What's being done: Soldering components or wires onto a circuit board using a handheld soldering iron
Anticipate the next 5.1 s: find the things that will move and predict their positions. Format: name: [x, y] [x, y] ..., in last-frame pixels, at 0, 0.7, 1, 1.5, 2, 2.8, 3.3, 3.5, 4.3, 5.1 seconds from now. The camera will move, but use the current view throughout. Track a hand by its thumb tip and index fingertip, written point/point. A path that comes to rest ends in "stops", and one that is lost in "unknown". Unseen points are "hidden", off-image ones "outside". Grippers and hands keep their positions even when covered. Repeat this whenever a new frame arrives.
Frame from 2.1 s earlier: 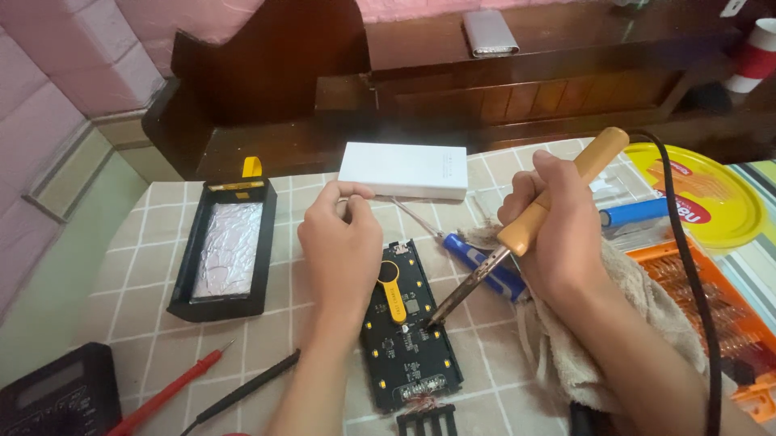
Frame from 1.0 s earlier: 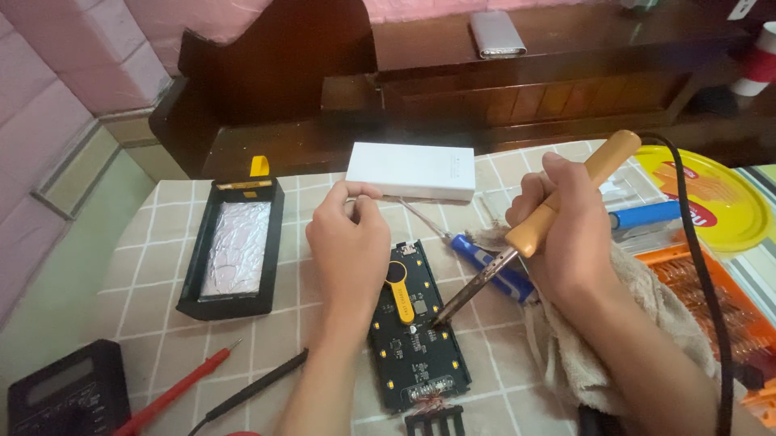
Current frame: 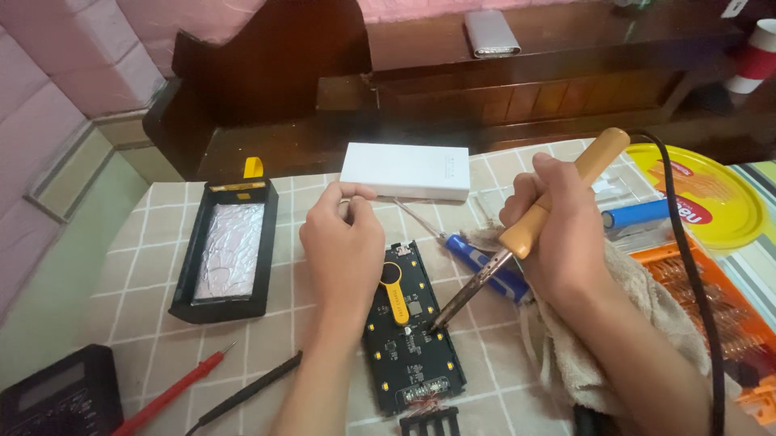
right hand: [541, 154]/[526, 213] [540, 153]/[528, 212] [543, 151]/[530, 212] [542, 150]/[528, 214] [543, 151]/[529, 214] [542, 152]/[525, 215] [543, 150]/[520, 214] [544, 151]/[518, 215] [533, 154]/[505, 219] [532, 159]/[513, 210]

